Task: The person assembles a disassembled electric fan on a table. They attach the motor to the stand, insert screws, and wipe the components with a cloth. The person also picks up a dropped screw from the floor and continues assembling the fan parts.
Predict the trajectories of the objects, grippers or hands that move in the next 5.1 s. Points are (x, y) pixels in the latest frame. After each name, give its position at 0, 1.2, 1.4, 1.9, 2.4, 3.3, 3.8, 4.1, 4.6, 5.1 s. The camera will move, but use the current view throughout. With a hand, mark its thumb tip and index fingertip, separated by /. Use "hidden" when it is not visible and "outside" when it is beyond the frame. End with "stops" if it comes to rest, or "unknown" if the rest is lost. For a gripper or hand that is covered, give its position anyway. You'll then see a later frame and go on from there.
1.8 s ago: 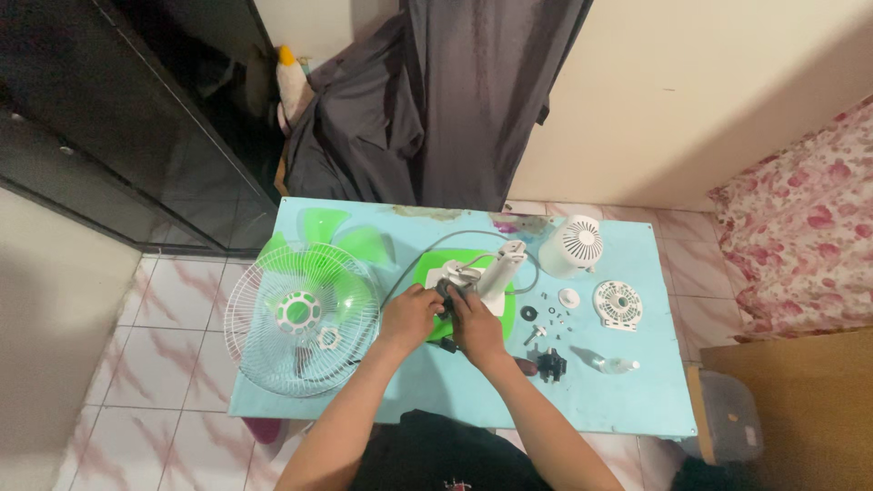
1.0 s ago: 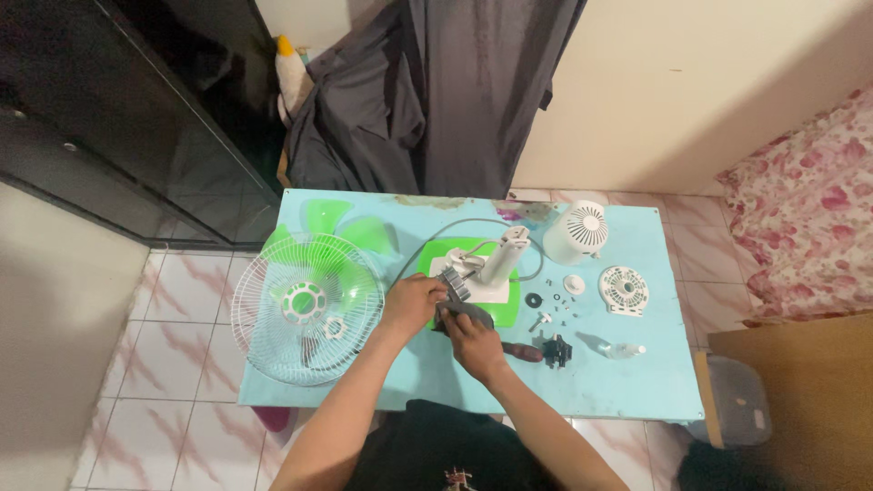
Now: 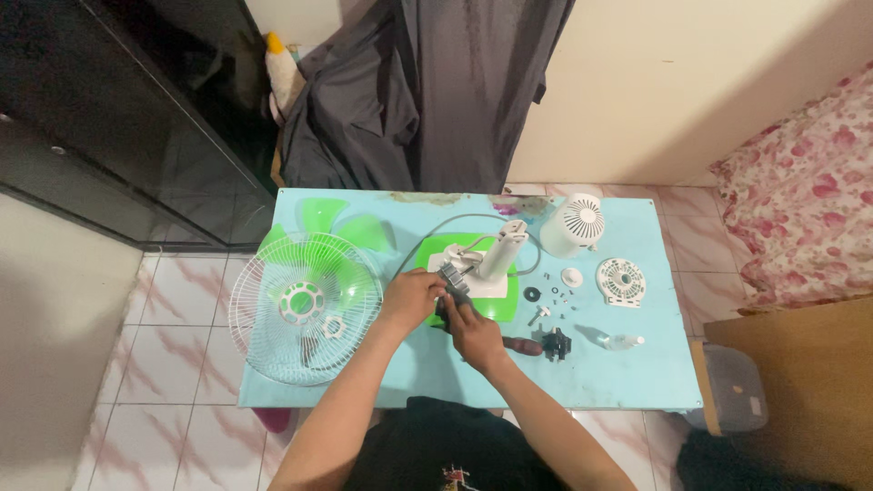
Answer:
metal fan motor: (454, 280) (449, 279) (450, 280) (451, 279) (423, 264) (407, 255) (402, 255) (404, 266) (405, 274) (399, 259)
dark grey cloth: (452, 308) (466, 300) (472, 302) (479, 312) (492, 319) (471, 292) (441, 343) stops
left hand: (442, 289)/(442, 286) (440, 290)/(440, 286) (438, 292)/(439, 287) (435, 282)/(434, 273) (401, 254)/(402, 240) (380, 247)/(379, 237) (376, 247)/(376, 237) (371, 264)/(368, 254) (367, 295)/(362, 286) (363, 286)/(366, 279)
right hand: (457, 323)/(446, 294) (477, 310)/(476, 284) (487, 300)/(481, 281) (492, 299)/(491, 281) (501, 307)/(501, 294) (476, 305)/(478, 286) (442, 290)/(438, 286) (427, 280)/(423, 286) (420, 265)/(426, 268) (419, 259)/(420, 253)

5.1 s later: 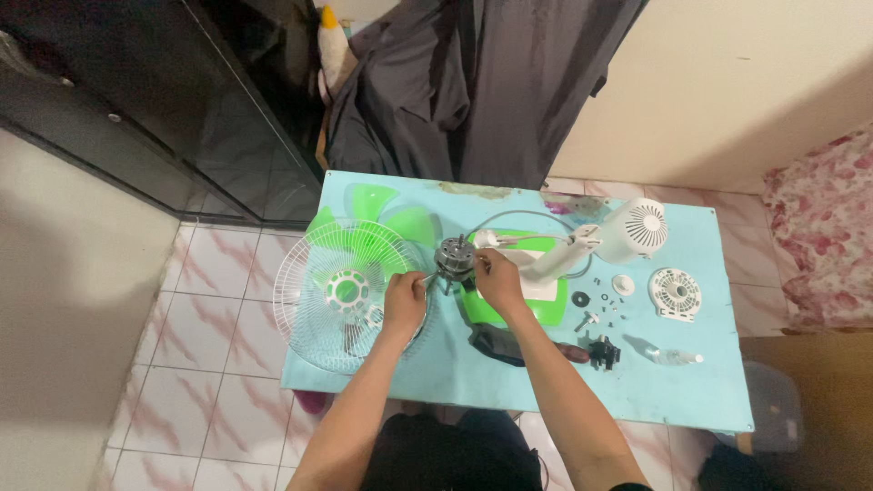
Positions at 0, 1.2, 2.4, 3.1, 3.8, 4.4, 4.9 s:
dark grey cloth: (495, 344) (495, 344) (504, 350) (525, 289) (557, 304) (542, 309) (575, 347)
left hand: (418, 283)/(421, 275) (417, 269)/(412, 256) (493, 352)/(480, 322) (493, 319)/(490, 299) (484, 327)/(491, 303) (480, 330)/(488, 308) (504, 328)/(499, 310)
right hand: (477, 260)/(477, 254) (493, 315)/(494, 305) (509, 356)/(512, 334) (533, 308)/(533, 288) (569, 328)/(558, 302) (551, 337)/(542, 310) (580, 343)/(578, 324)

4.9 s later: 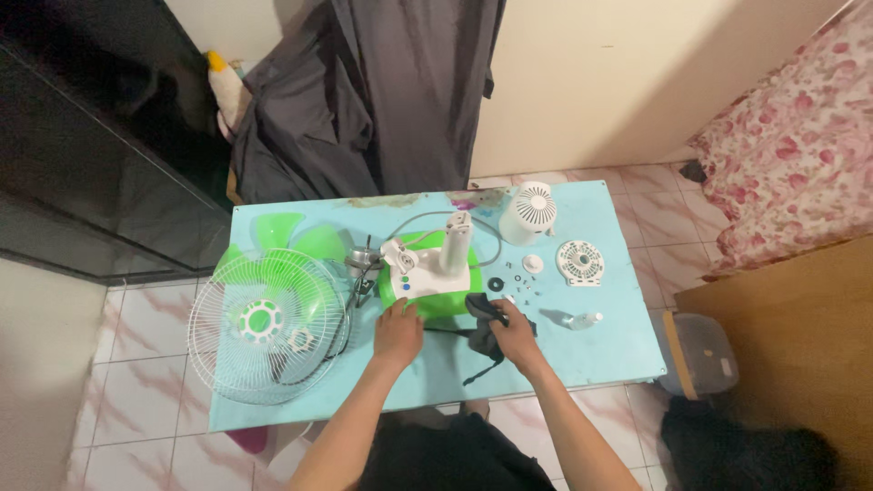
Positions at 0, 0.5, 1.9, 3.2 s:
dark grey cloth: (487, 327) (489, 352) (657, 295) (555, 302)
round white perforated motor cover plate: (580, 262) (580, 262) (585, 254) (520, 259)
left hand: (420, 323)/(414, 308) (452, 300)/(457, 312) (589, 268)/(576, 257) (538, 275)/(520, 242)
right hand: (492, 323)/(488, 305) (496, 344)/(488, 329) (676, 274)/(657, 267) (580, 317)/(561, 285)

